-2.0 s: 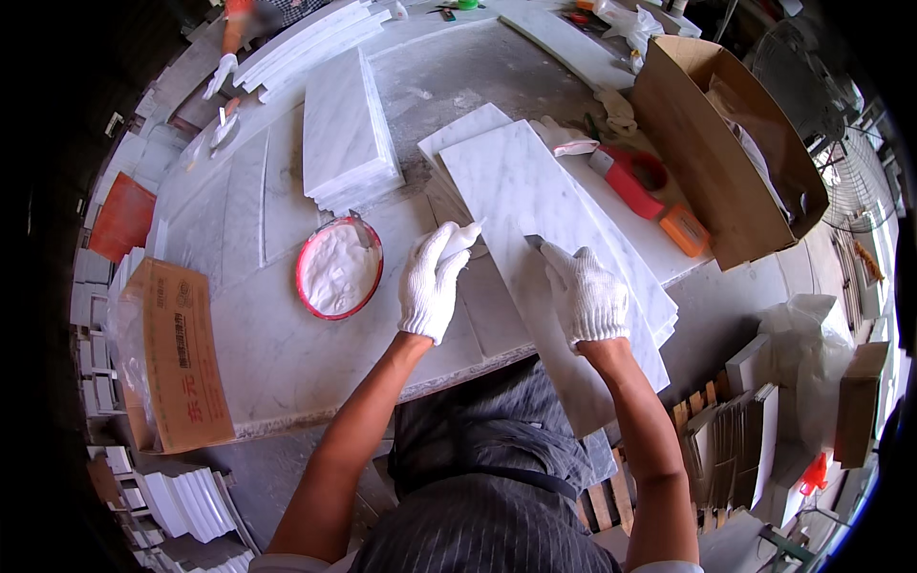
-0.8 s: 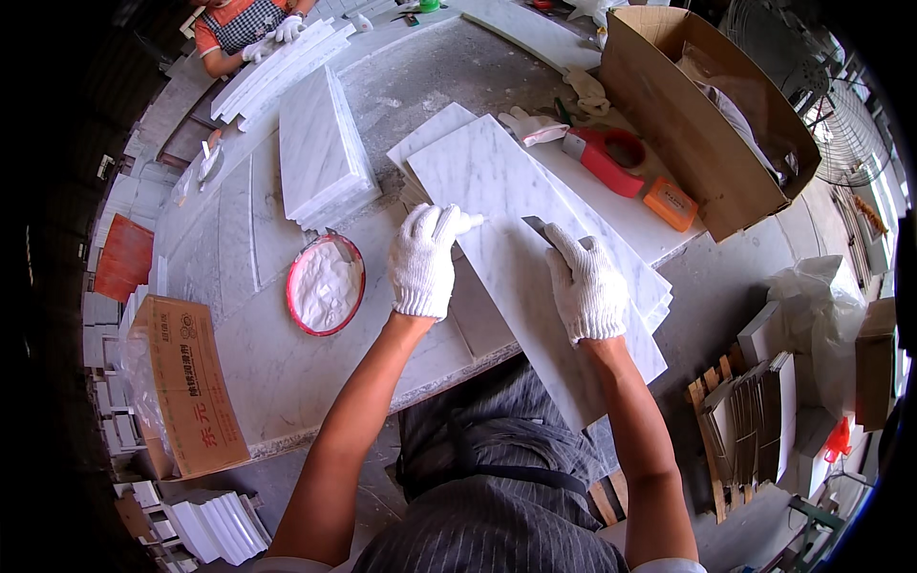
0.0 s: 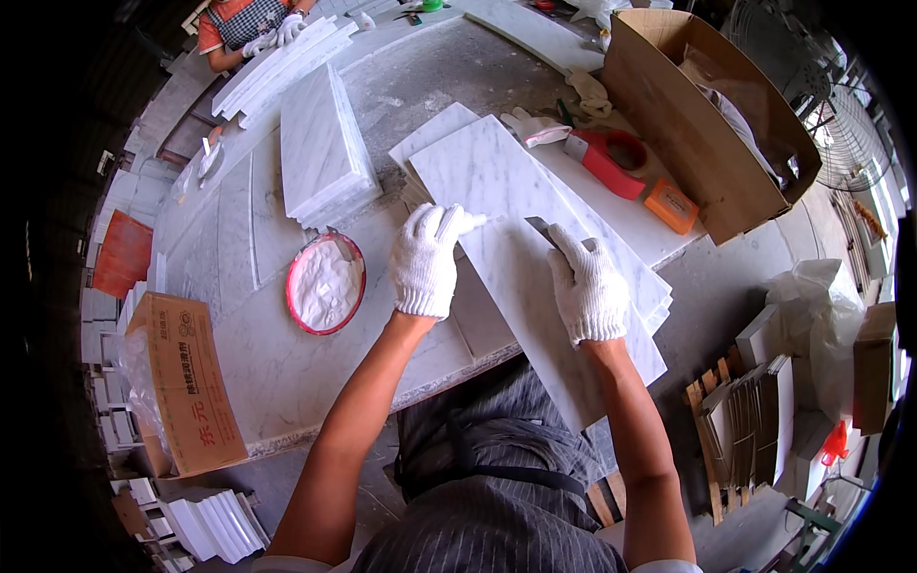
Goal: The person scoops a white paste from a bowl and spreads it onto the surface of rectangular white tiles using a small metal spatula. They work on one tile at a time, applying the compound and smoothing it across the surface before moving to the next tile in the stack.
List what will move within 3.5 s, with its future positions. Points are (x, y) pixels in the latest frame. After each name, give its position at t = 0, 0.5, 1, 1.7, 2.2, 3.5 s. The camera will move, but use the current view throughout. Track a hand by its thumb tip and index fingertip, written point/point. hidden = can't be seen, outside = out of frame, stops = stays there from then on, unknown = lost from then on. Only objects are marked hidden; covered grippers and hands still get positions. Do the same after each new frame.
small metal spatula blade: (539, 226) (584, 227) (471, 398) (457, 406) (468, 397) (618, 346)
small white squeeze bottle: (468, 222) (402, 261) (373, 318) stops
left hand: (447, 233)/(455, 208) (413, 277)/(394, 261) (383, 320)/(372, 317) (391, 326)/(366, 324) (395, 351)/(359, 340) (515, 233)/(500, 189)
right hand: (558, 256)/(555, 229) (591, 262)/(595, 234) (501, 409)/(490, 391) (488, 412)/(476, 396) (494, 408)/(487, 394) (613, 359)/(609, 353)

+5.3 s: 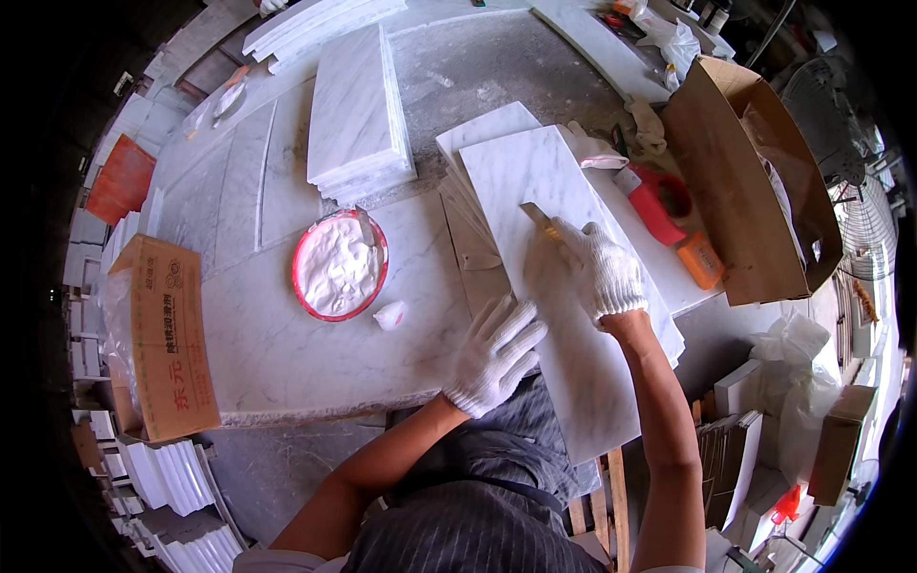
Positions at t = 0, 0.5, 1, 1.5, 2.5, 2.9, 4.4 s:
small metal spatula blade: (542, 219) (548, 214) (490, 312) (462, 297) (372, 259) (379, 255) (545, 164)
left hand: (535, 353)/(541, 327) (518, 366)/(518, 344) (407, 348)/(367, 327) (418, 315)/(400, 308) (421, 330)/(397, 319) (421, 331)/(399, 319) (413, 331)/(398, 321)
right hand: (570, 252)/(560, 223) (575, 241)/(567, 218) (535, 334)/(516, 306) (495, 289)/(488, 278) (393, 254)/(392, 250) (402, 250)/(400, 245) (571, 179)/(563, 156)

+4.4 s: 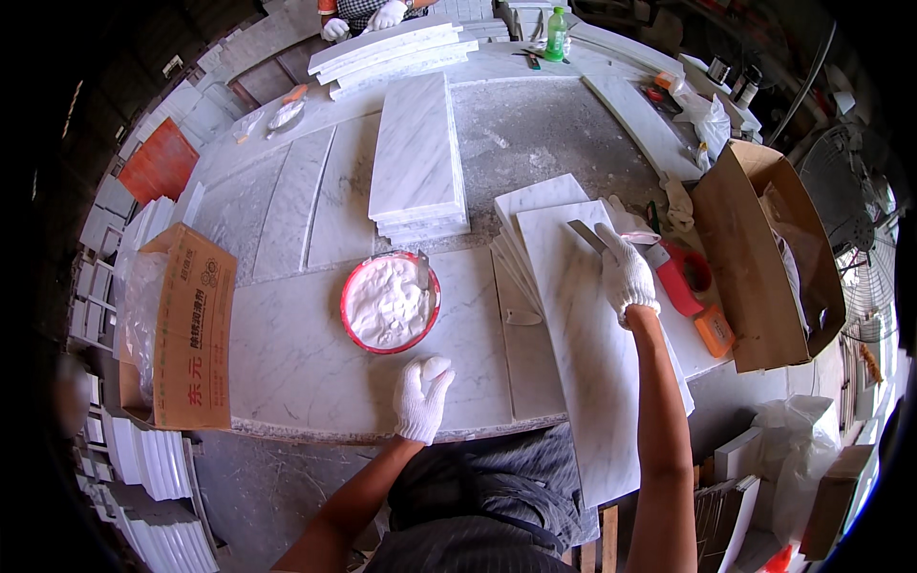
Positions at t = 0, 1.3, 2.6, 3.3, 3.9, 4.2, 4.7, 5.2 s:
small metal spatula blade: (587, 235) (575, 241) (616, 243) (619, 250) (618, 251) (617, 251) (616, 245) (628, 241)
small white squeeze bottle: (434, 368) (438, 370) (537, 213) (543, 215) (546, 215) (545, 216) (530, 214) (435, 353)
left hand: (448, 373)/(435, 362) (453, 376)/(439, 364) (525, 225)/(532, 200) (527, 221)/(537, 198) (530, 216)/(537, 203) (529, 220)/(537, 200) (526, 225)/(525, 203) (449, 360)/(437, 353)
right hand: (609, 251)/(604, 229) (586, 262)/(580, 239) (615, 272)/(624, 249) (614, 272)/(621, 250) unknown

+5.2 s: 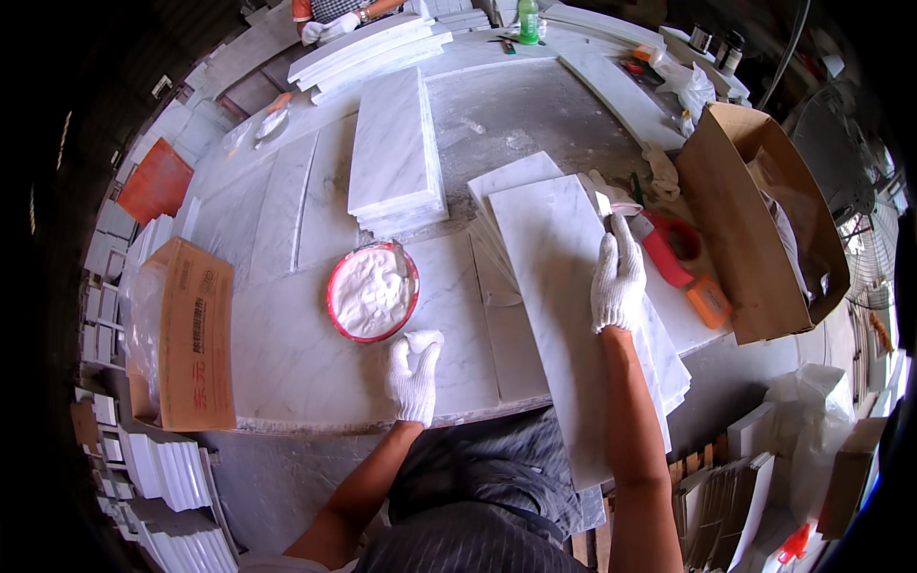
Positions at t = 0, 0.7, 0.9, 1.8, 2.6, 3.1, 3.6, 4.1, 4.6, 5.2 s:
small metal spatula blade: (606, 213) (610, 213) (610, 212) (647, 214) (619, 208) (559, 190) (550, 187) (539, 203) (552, 195) (690, 303)
left hand: (436, 346)/(423, 339) (430, 342)/(409, 336) (427, 344)/(405, 337) (557, 219)/(554, 183) (577, 314)/(585, 298) (575, 348)/(582, 328) (575, 351)/(583, 332) (575, 349)/(583, 329) (573, 348)/(582, 330) (569, 241)/(566, 212)
right hand: (609, 241)/(617, 220) (612, 240)/(619, 221) (613, 239)/(620, 220) (632, 247)/(660, 224) (623, 231)/(628, 222) (573, 210)/(572, 194) (567, 206)/(563, 186) (562, 223)/(555, 207) (575, 212)/(570, 197) (693, 328)/(685, 324)

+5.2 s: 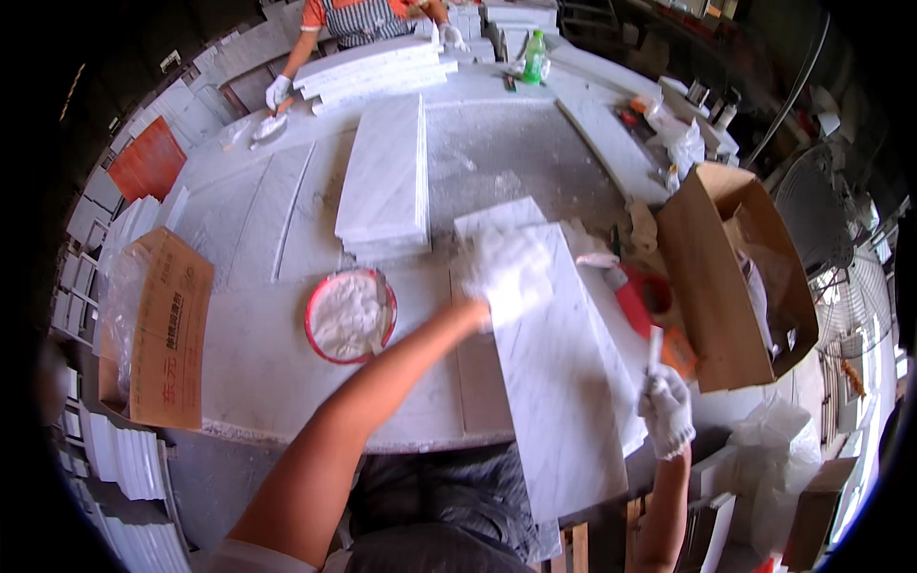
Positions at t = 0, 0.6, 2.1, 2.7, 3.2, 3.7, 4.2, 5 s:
small metal spatula blade: (655, 352) (702, 439) (619, 426) (617, 423) (617, 421) (618, 426) (613, 422) (604, 419)
left hand: (542, 287)/(542, 258) (537, 267)/(532, 242) (527, 260)/(516, 257) (532, 240)/(517, 234) (533, 240)/(513, 238) (530, 316)/(524, 319) (520, 317)/(531, 319) (539, 340)/(552, 341)
right hand: (655, 376)/(648, 372) (685, 450)/(678, 444) (615, 436)/(612, 431) (613, 436)/(610, 430) (612, 436)/(610, 430) (613, 439)/(612, 433) (609, 436)/(606, 429) (604, 435)/(602, 428)

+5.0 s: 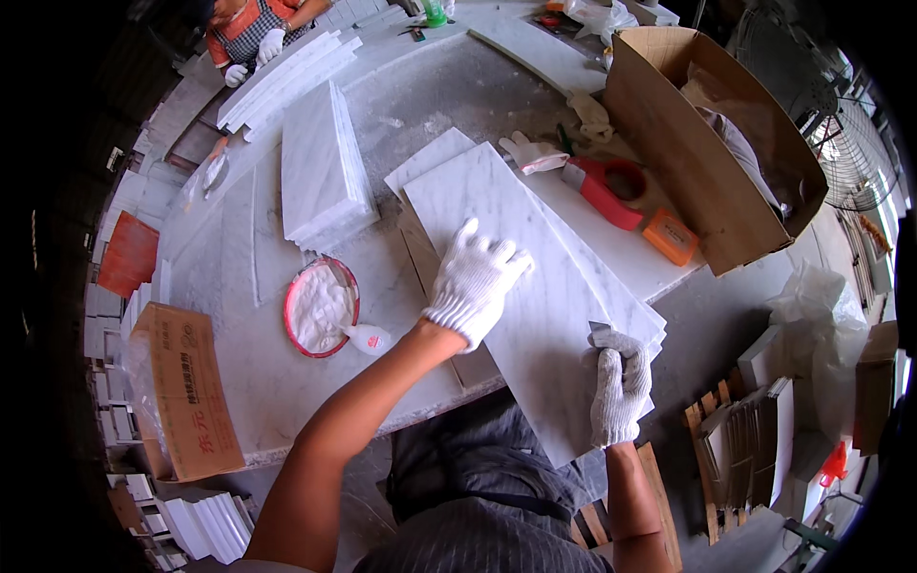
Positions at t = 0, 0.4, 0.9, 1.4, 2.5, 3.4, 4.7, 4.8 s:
small metal spatula blade: (600, 334) (611, 333) (662, 336) (651, 357) (627, 281) (474, 176) (477, 177) (481, 178)
rectangular white marble tile: (519, 294) (517, 294) (526, 294) (529, 296) (459, 286) (296, 160) stops
left hand: (503, 266)/(519, 263) (493, 289)/(510, 286) (425, 285)/(421, 276) (413, 308)/(409, 289) (431, 348)/(443, 336) (279, 182)/(293, 181) (401, 411)/(405, 393) (402, 409)/(405, 395)
right hand: (606, 352)/(601, 344) (613, 351)/(606, 343) (655, 356)/(650, 349) (658, 382)/(653, 376) (633, 300)/(625, 296) (492, 192)/(496, 189) (495, 190)/(496, 188) (501, 195)/(501, 194)

